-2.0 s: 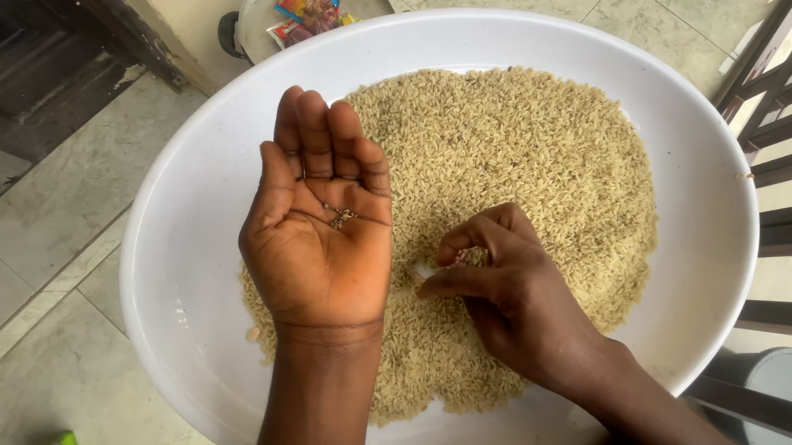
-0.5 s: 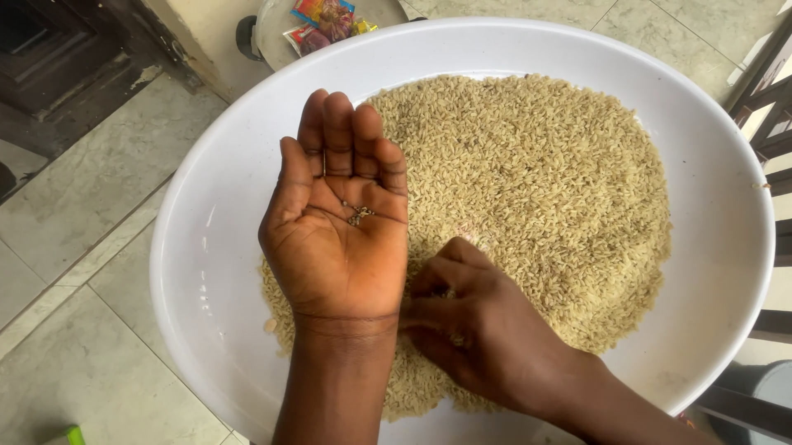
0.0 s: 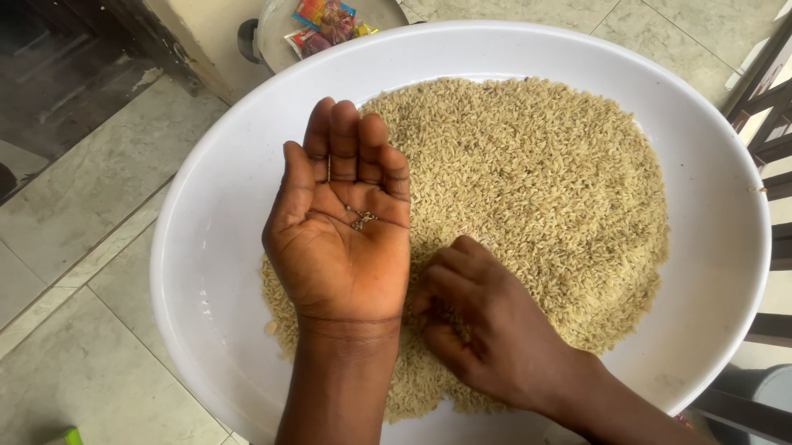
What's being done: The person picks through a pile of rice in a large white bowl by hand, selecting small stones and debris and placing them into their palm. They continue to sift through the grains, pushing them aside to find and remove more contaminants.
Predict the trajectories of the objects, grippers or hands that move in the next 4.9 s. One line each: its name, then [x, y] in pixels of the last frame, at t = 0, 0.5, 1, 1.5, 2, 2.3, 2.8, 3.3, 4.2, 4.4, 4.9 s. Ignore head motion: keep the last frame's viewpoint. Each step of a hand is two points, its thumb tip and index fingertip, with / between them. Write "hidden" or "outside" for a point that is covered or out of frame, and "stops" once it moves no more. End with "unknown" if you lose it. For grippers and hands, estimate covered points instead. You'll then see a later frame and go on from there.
small bunch of stones and debris: [363, 219] [383, 221] [413, 226] [388, 219] [373, 216] stops
left hand: [286, 144]/[325, 108] [309, 140]/[359, 108] [343, 138]/[409, 112] [314, 141]/[366, 108] [299, 141]/[346, 110] [296, 145]/[343, 113] [299, 142]/[346, 114] [296, 145]/[343, 113] [297, 146]/[346, 118] stops
right hand: [432, 330]/[432, 315] [477, 260]/[454, 261] [487, 236]/[463, 214] [514, 231]/[501, 216] [478, 267]/[452, 237] [516, 233]/[495, 209] [562, 211]/[555, 184] [521, 235]/[509, 166] [541, 228]/[523, 210] [522, 241]/[493, 222] [485, 284]/[471, 268]

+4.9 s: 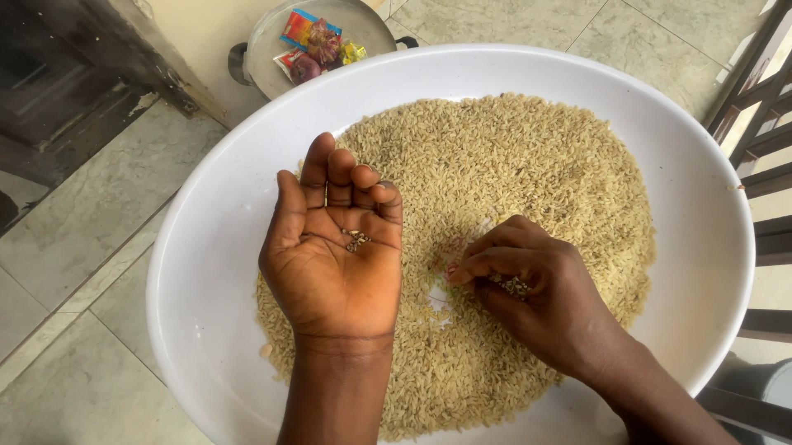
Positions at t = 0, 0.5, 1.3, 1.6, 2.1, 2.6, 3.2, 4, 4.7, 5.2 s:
left hand: [280, 170]/[324, 144] [283, 170]/[325, 140] [287, 170]/[329, 143] [288, 171]/[333, 144] [286, 171]/[332, 142] [289, 172]/[332, 145] [291, 171]/[334, 145] [292, 171]/[335, 145] [300, 171]/[342, 146] [300, 171]/[346, 145]
right hand: [471, 295]/[457, 280] [478, 297]/[456, 287] [528, 238]/[506, 231] [511, 393]/[482, 392] [566, 237]/[537, 216] [560, 251]/[530, 235] [522, 273]/[482, 263] [537, 258]/[485, 236] [487, 284]/[467, 253] [472, 285]/[469, 260]

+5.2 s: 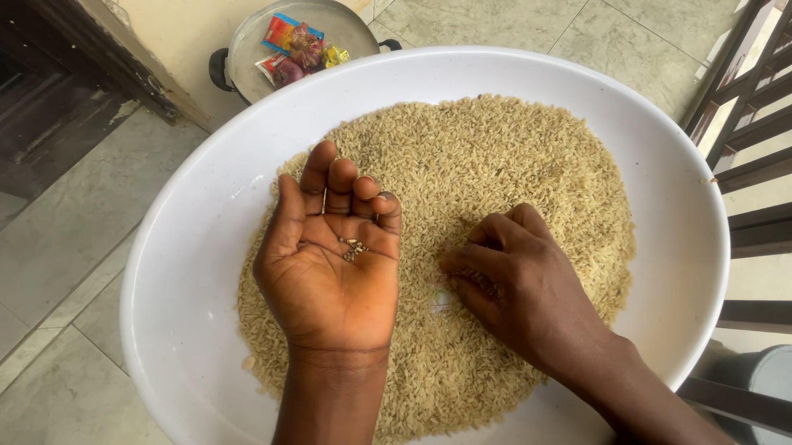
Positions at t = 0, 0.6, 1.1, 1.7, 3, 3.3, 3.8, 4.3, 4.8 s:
small bunch of stones and debris: [354, 248] [359, 249] [405, 257] [373, 250] stops
left hand: [279, 177]/[326, 151] [286, 176]/[329, 151] [342, 170]/[417, 147] [301, 175]/[354, 145] [299, 179]/[350, 150] [296, 179]/[346, 151] stops
right hand: [457, 287]/[453, 263] [504, 236]/[504, 240] [473, 239]/[460, 225] [428, 314]/[413, 304] [433, 376]/[403, 360] [546, 232]/[513, 211] [555, 227]/[533, 205] [555, 260]/[483, 263] [548, 262]/[477, 249]

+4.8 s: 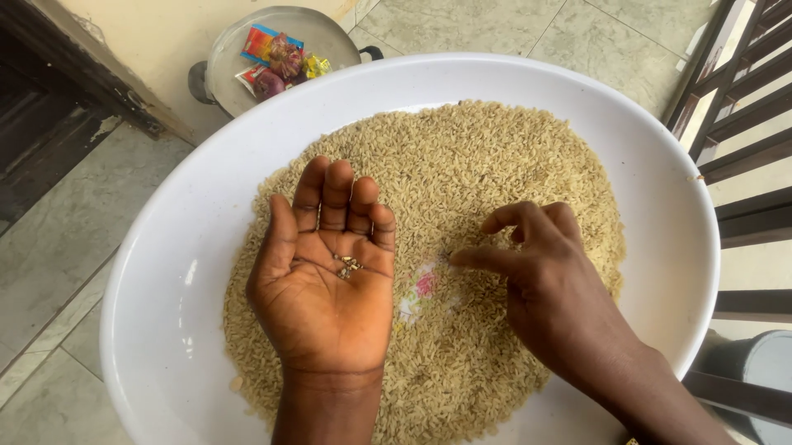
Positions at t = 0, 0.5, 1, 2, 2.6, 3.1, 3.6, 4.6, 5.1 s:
small bunch of stones and debris: [348, 266] [348, 265] [350, 265] [349, 266] [350, 265] [349, 266] [353, 267] [355, 268] [373, 268]
left hand: [272, 196]/[320, 167] [272, 195]/[321, 166] [273, 197]/[320, 167] [276, 198]/[320, 169] [276, 198]/[320, 169] [275, 196]/[320, 169] [280, 197]/[324, 171] [288, 193]/[334, 172] [308, 193]/[368, 170]
right hand: [531, 265]/[460, 255] [544, 240]/[512, 193] [530, 251]/[484, 232] [549, 223]/[521, 198] [487, 271]/[458, 260] [481, 279]/[455, 270] [451, 284]/[441, 273] [467, 263]/[472, 262] [408, 265]/[426, 266]

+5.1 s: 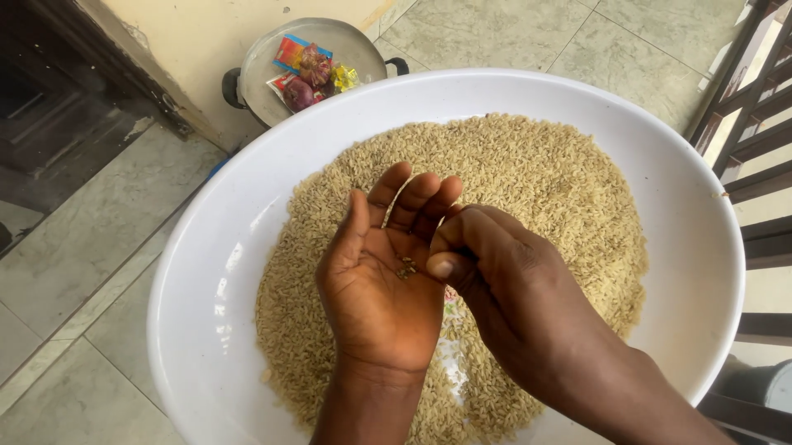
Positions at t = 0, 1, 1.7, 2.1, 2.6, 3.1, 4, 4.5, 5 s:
small bunch of stones and debris: [406, 267] [411, 267] [394, 270] [396, 268] [397, 270] [438, 277] [419, 278] [414, 277] [411, 275]
left hand: [347, 193]/[403, 173] [346, 191]/[405, 161] [337, 199]/[380, 177] [339, 196]/[382, 174] [342, 196]/[388, 177] [382, 194]/[451, 178] [369, 202]/[419, 188] [363, 203]/[410, 187] [356, 202]/[403, 184]
right hand: [441, 265]/[457, 266] [507, 248]/[496, 249] [522, 296]/[514, 287] [507, 299]/[501, 280] [516, 284]/[510, 273] [504, 288]/[492, 278] [580, 292]/[565, 289] [563, 245]/[532, 227] [547, 322]/[534, 306]

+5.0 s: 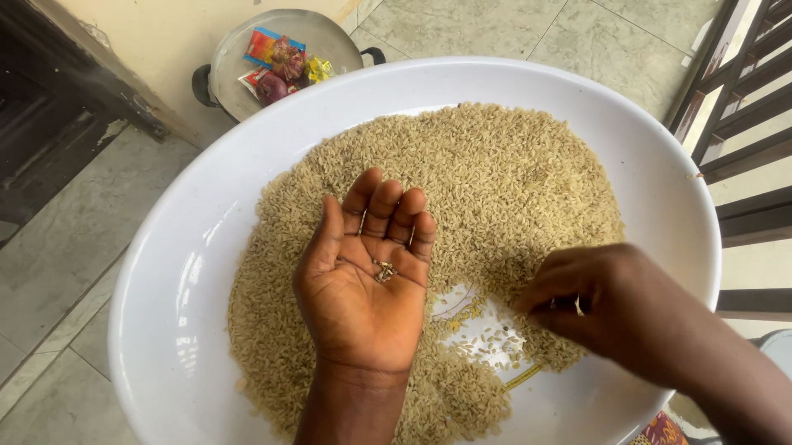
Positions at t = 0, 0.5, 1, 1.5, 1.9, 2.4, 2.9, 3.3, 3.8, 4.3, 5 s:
small bunch of stones and debris: [385, 271] [390, 269] [388, 271] [392, 269] [392, 272] [395, 272] [392, 273] [385, 269] [386, 274] [401, 269] [407, 272]
left hand: [324, 199]/[372, 178] [329, 196]/[378, 179] [327, 195]/[381, 174] [332, 193]/[386, 173] [331, 196]/[386, 176] [337, 196]/[388, 177] [334, 194]/[384, 175] [324, 190]/[378, 173] [325, 193]/[380, 177] [342, 188]/[393, 174] [350, 194]/[402, 182]
right hand: [529, 310]/[516, 295] [520, 333]/[520, 339] [515, 335]/[521, 338] [516, 321]/[517, 316] [500, 331]/[500, 335] [501, 318]/[501, 313] [509, 317]/[496, 323] [489, 312]/[506, 315] [478, 292]/[465, 281] [491, 296]/[476, 286] [470, 291]/[466, 277]

